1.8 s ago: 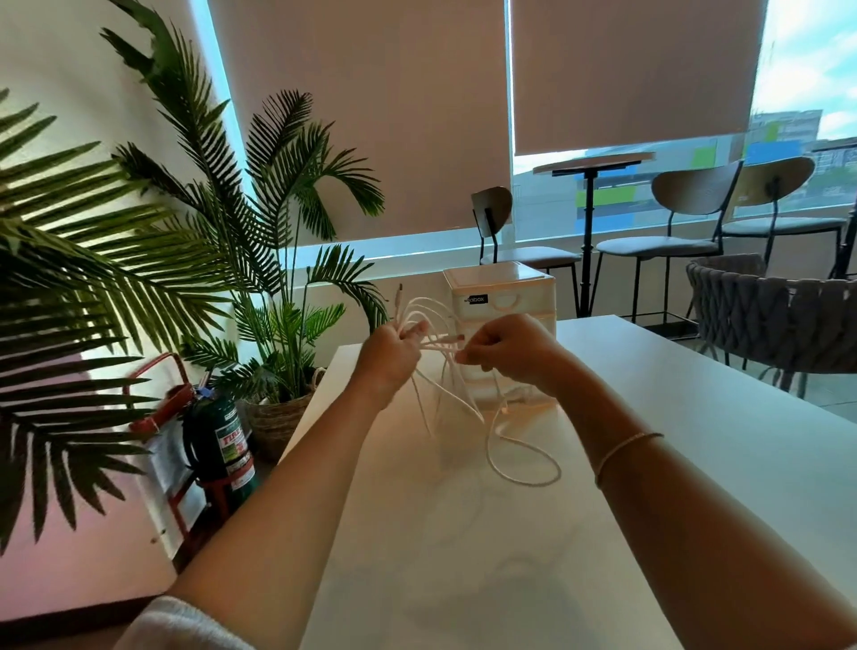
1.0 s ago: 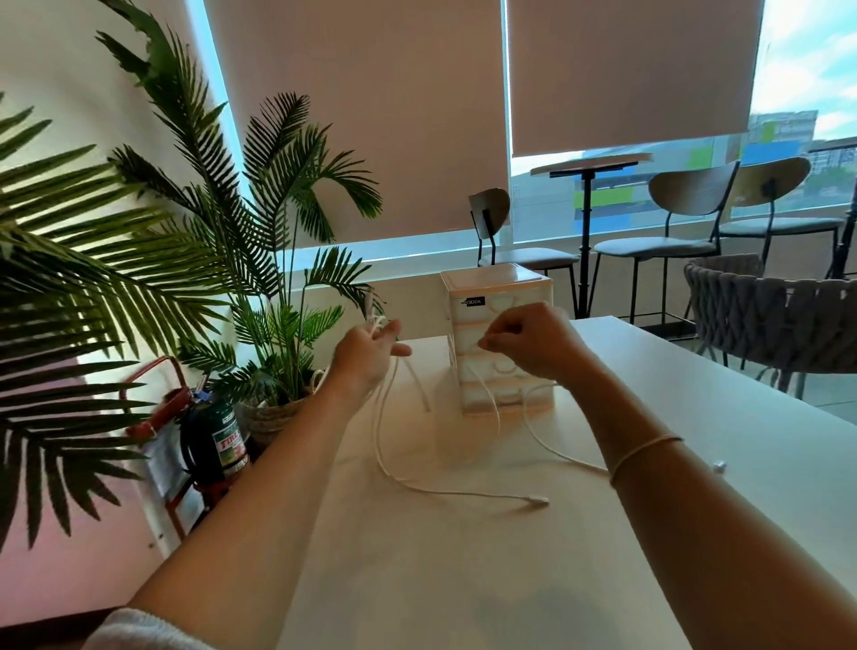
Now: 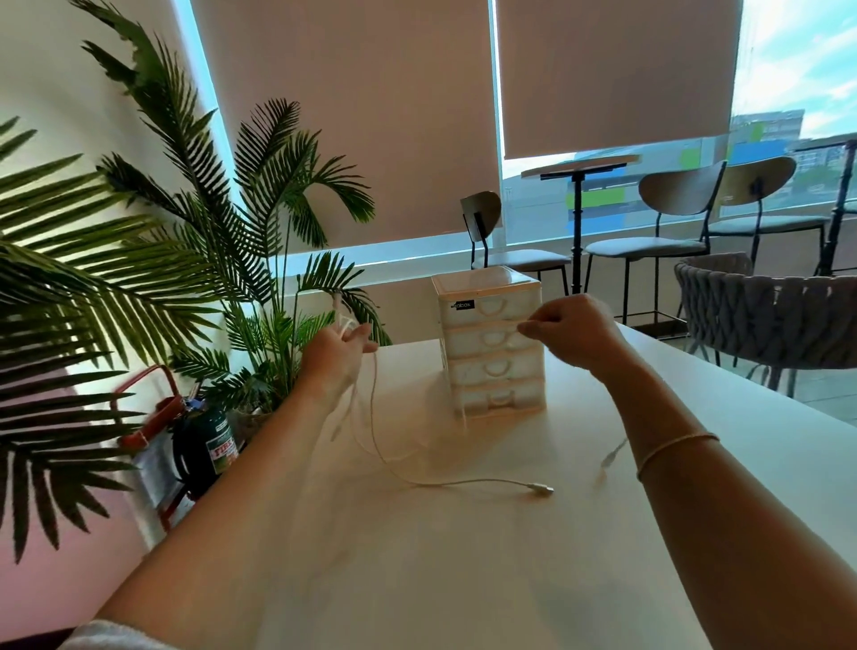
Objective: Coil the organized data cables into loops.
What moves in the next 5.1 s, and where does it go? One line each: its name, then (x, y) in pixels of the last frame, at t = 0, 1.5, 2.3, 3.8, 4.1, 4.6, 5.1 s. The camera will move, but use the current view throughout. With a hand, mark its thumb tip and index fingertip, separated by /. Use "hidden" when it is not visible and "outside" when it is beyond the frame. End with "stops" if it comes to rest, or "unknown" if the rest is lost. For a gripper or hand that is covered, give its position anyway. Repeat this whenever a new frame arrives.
bunch of white data cables: (370, 357) (401, 346) (478, 328) (459, 185) (505, 177) (488, 198) (405, 183)
left hand: (367, 318)/(358, 327) (394, 331)/(398, 352) (358, 315)/(335, 352) (350, 320)/(357, 334) (283, 407)/(291, 417) (341, 373)/(348, 347) (368, 106)/(386, 178)
right hand: (517, 319)/(523, 328) (378, 300)/(400, 323) (605, 293)/(626, 314) (444, 146)/(463, 180) (491, 129)/(509, 162) (432, 94)/(456, 142) (374, 147)/(389, 174)

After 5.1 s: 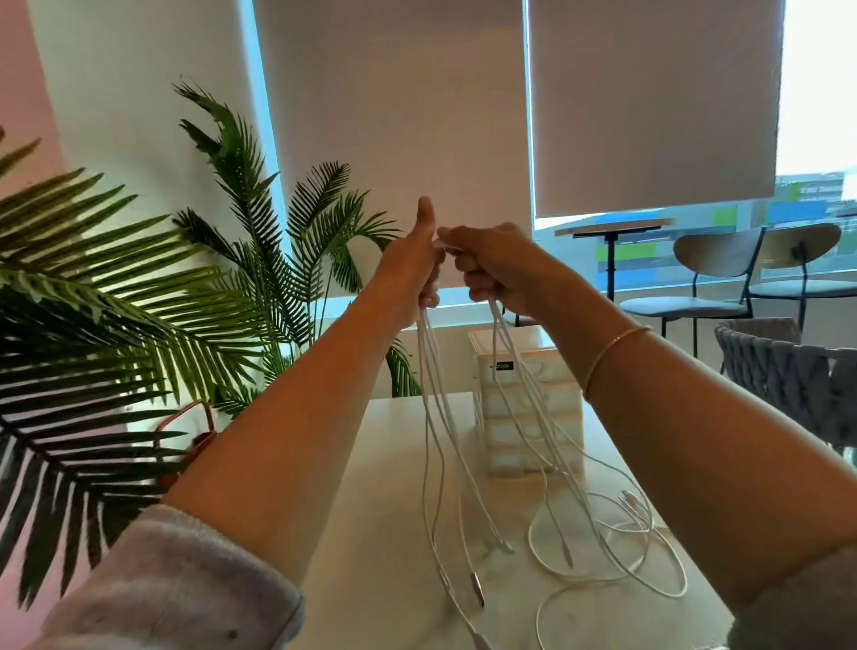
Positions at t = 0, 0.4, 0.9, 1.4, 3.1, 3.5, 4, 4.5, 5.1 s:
bunch of white data cables: (462, 261) (468, 272) (461, 316) (454, 304) (459, 322) (461, 294) (504, 281) (493, 286) (491, 263)
left hand: (434, 196)/(446, 257) (403, 207)/(394, 238) (327, 218)/(329, 244) (398, 216)/(405, 254) (425, 244)/(425, 289) (459, 273)/(471, 304) (441, 342)/(447, 371) (417, 381)/(409, 401) (474, 292)/(475, 303)
right hand: (436, 230)/(450, 255) (490, 308)/(500, 315) (652, 416)/(693, 451) (526, 334)/(517, 307) (549, 350)/(545, 344) (450, 230)/(462, 291) (477, 246)/(512, 277) (469, 249)/(503, 283) (456, 221)/(493, 255)

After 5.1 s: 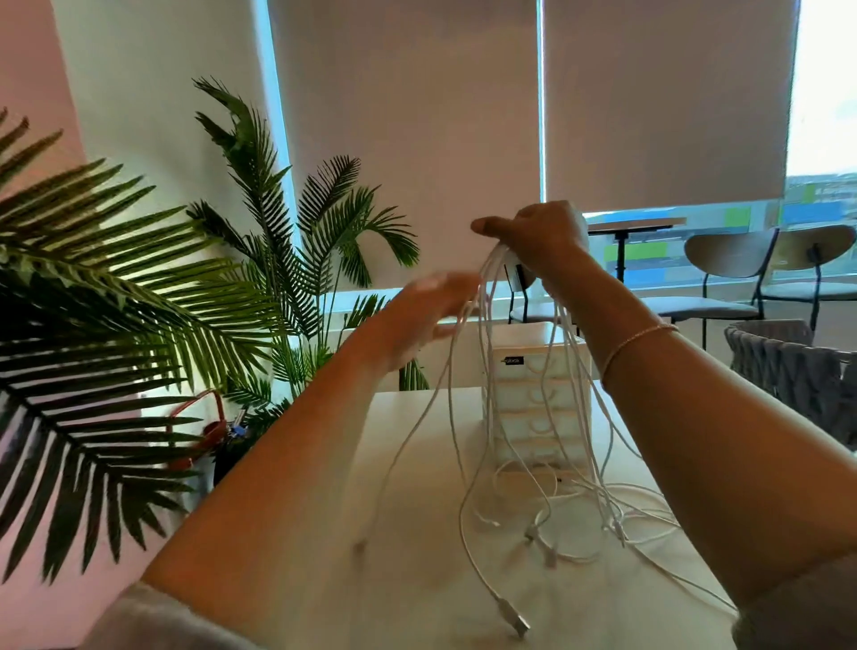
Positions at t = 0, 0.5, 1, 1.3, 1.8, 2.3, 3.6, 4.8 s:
bunch of white data cables: (506, 257) (526, 308) (554, 301) (561, 306) (575, 313) (575, 374) (576, 507) (544, 515)
left hand: (490, 286)/(489, 297) (464, 355)/(454, 387) (356, 430)/(349, 458) (361, 437)/(356, 457) (361, 424)/(337, 468) (353, 444)/(336, 486) (370, 419)/(351, 462) (389, 419)/(370, 461)
right hand: (472, 216)/(508, 250) (504, 270)/(538, 296) (545, 259)/(574, 292) (556, 266)/(591, 299) (582, 264)/(613, 303) (572, 342)/(619, 371) (655, 492)/(678, 461) (615, 413)/(625, 415)

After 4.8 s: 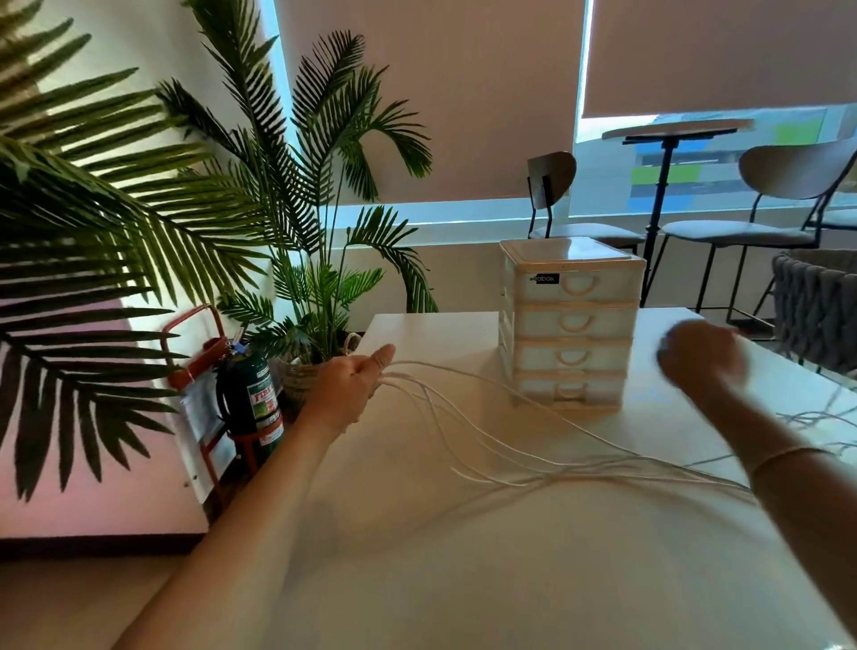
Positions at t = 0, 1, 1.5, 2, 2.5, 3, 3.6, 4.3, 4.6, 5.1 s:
bunch of white data cables: (576, 462) (465, 442) (452, 449) (439, 435) (443, 427) (452, 433) (457, 424) (449, 429) (438, 434) (433, 435)
left hand: (391, 343)/(368, 391) (351, 358)/(396, 382) (375, 364)/(405, 373) (368, 380)/(384, 368) (394, 369)/(387, 348) (399, 369)/(404, 348) (395, 362)/(426, 364) (390, 361)/(433, 361) (399, 359)/(423, 351) (407, 367)/(421, 361)
right hand: (666, 346)/(677, 349) (426, 399)/(423, 418) (422, 422)/(409, 437) (417, 418)/(407, 423) (419, 433)/(411, 425) (417, 414)/(408, 419) (430, 385)/(417, 391) (426, 383)/(414, 409) (415, 394)/(405, 418) (413, 388)/(408, 411)

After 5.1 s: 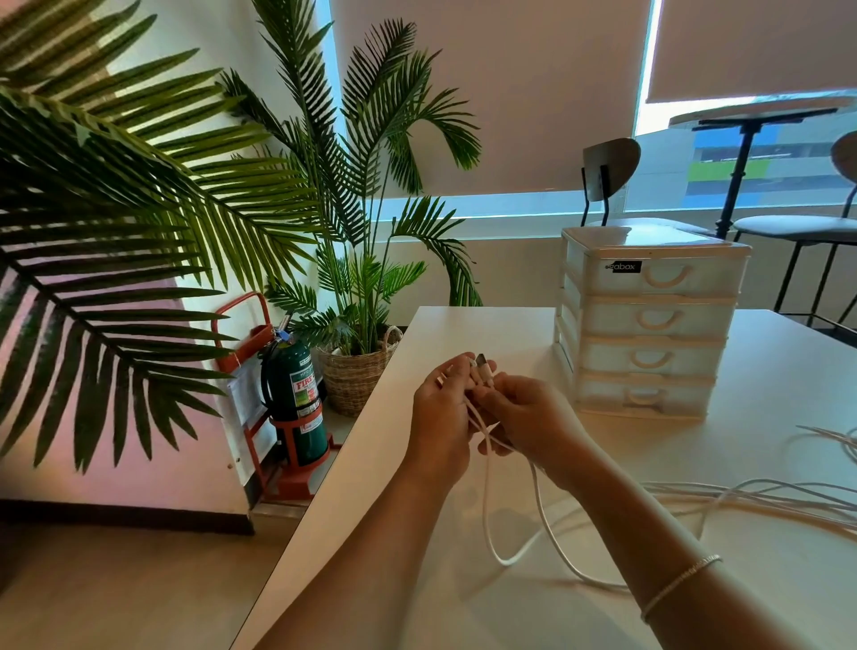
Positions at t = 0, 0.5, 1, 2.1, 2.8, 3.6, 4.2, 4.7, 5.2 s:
bunch of white data cables: (493, 437) (501, 432) (555, 464) (509, 447) (601, 388) (513, 437) (515, 387) (580, 418) (606, 439)
left hand: (465, 359)/(479, 353) (465, 348)/(486, 354) (395, 335)/(419, 340) (430, 339)/(445, 349) (377, 336)/(394, 343) (435, 343)/(451, 354) (438, 342)/(445, 355) (524, 361)/(539, 434) (492, 352)/(477, 397)
right hand: (473, 383)/(466, 407) (478, 419)/(478, 416) (659, 433)/(653, 402) (477, 439)/(474, 422) (769, 404)/(779, 410) (483, 415)/(470, 425) (512, 373)/(518, 410) (528, 402)/(535, 425) (696, 397)/(670, 377)

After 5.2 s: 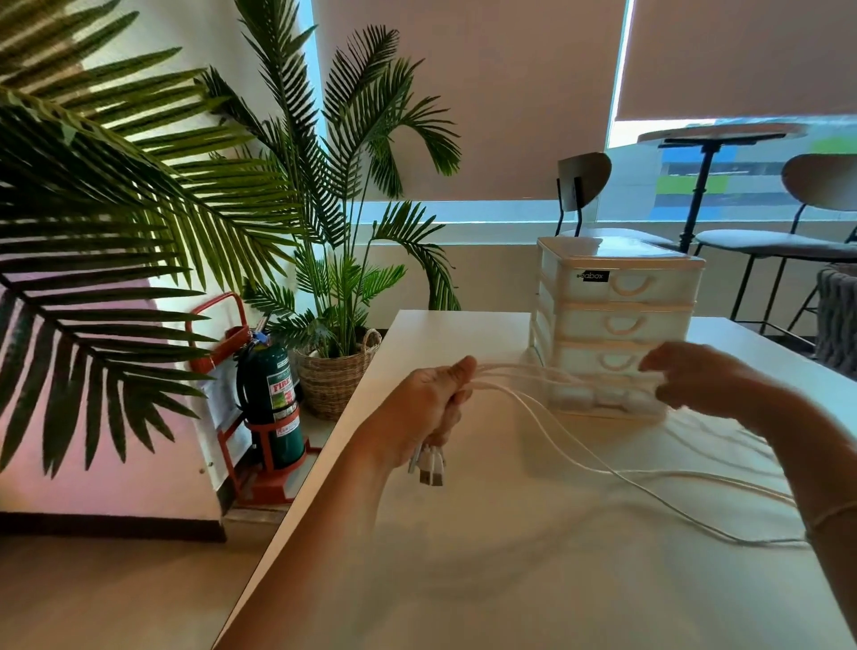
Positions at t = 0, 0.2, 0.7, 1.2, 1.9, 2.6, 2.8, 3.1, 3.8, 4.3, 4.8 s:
bunch of white data cables: (576, 436) (559, 414) (551, 416) (534, 413) (523, 391) (519, 403) (499, 403) (501, 402) (479, 409) (514, 434) (561, 405)
left hand: (472, 354)/(457, 397) (483, 361)/(471, 404) (492, 370)/(479, 414) (496, 380)/(479, 422) (505, 380)/(515, 419) (534, 462)/(561, 434) (573, 429)/(604, 453) (578, 430)/(614, 412) (486, 343)/(483, 301) (508, 390)/(499, 337) (516, 396)/(507, 427)
right hand: (657, 397)/(635, 379) (498, 350)/(493, 363) (516, 406)/(507, 413) (502, 409)/(494, 400) (499, 352)/(525, 395) (492, 359)/(530, 388) (467, 357)/(510, 388) (472, 347)/(492, 389) (485, 413)/(486, 438) (532, 440)/(529, 441) (654, 373)/(669, 379)

